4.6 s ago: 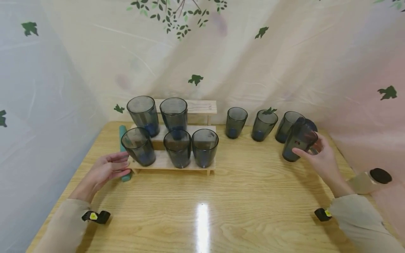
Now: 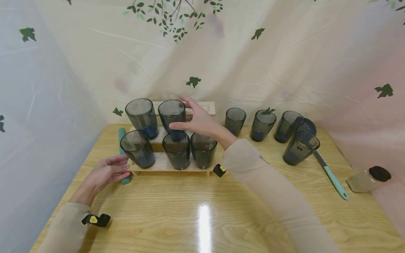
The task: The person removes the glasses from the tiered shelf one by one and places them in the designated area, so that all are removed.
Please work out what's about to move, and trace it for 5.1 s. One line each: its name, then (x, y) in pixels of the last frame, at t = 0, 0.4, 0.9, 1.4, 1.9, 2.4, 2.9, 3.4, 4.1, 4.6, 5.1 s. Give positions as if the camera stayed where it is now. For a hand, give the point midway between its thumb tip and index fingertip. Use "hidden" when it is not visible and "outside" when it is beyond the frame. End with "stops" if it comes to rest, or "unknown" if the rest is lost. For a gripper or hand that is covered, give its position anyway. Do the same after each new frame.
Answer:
smoky blue drinking glass: (173, 116) (173, 116) (173, 116) (173, 116) (187, 111) (212, 111) (245, 119) (266, 132) (269, 143) stops
right hand: (176, 110) (174, 111) (173, 111) (174, 110) (188, 103) (215, 103) (248, 112) (271, 126) (275, 135) (274, 139) (274, 140)

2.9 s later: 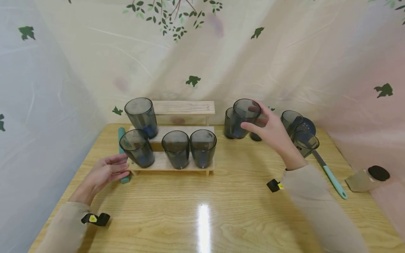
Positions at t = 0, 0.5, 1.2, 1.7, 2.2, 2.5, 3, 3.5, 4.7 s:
smoky blue drinking glass: (244, 118) (265, 131) (268, 142) stops
right hand: (248, 111) (271, 125) (274, 135) (274, 138) (274, 139) (274, 140) (274, 139) (266, 122) (157, 102)

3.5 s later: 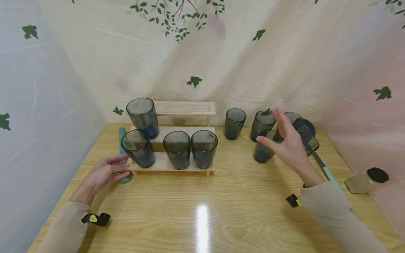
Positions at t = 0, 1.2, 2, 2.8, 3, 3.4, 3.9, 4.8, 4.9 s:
smoky blue drinking glass: (143, 117) (143, 117) (144, 116) (143, 117) (145, 117) (159, 109) (182, 103) (236, 126) (237, 132)
right hand: (267, 123) (159, 102) (144, 106) (144, 109) (146, 108) (159, 100) (184, 93) (238, 121) (240, 126)

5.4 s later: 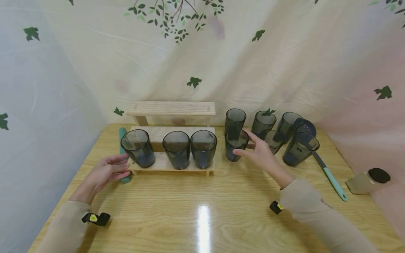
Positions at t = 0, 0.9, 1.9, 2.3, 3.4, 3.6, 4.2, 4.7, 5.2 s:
smoky blue drinking glass: (203, 149) (203, 149) (203, 149) (203, 149) (203, 149) (203, 149) (213, 148) (241, 148) (278, 152)
right hand: (239, 139) (240, 143) (238, 142) (224, 143) (206, 143) (205, 143) (215, 142) (245, 142) (282, 148)

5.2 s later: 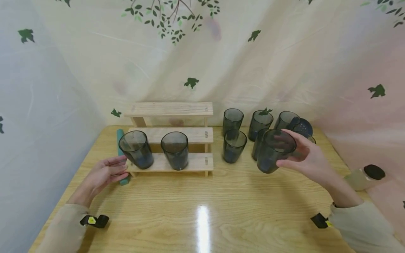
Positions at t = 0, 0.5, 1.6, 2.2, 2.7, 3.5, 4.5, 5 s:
smoky blue drinking glass: (275, 150) (292, 160) (302, 169) stops
right hand: (280, 146) (297, 157) (309, 167) (308, 167) (326, 153) (268, 134) (185, 135) (175, 146)

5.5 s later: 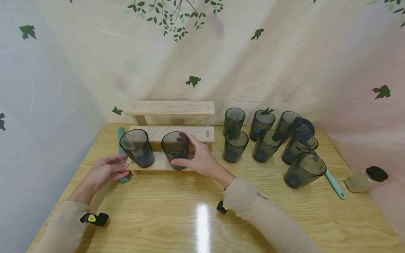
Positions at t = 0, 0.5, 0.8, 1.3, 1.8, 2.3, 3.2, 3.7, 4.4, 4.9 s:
smoky blue drinking glass: (176, 150) (181, 149) (202, 146) (246, 152) (264, 163) (268, 167) stops
right hand: (176, 146) (180, 146) (202, 144) (245, 149) (264, 159) (270, 162) (270, 163) (270, 152) (202, 125) (156, 141)

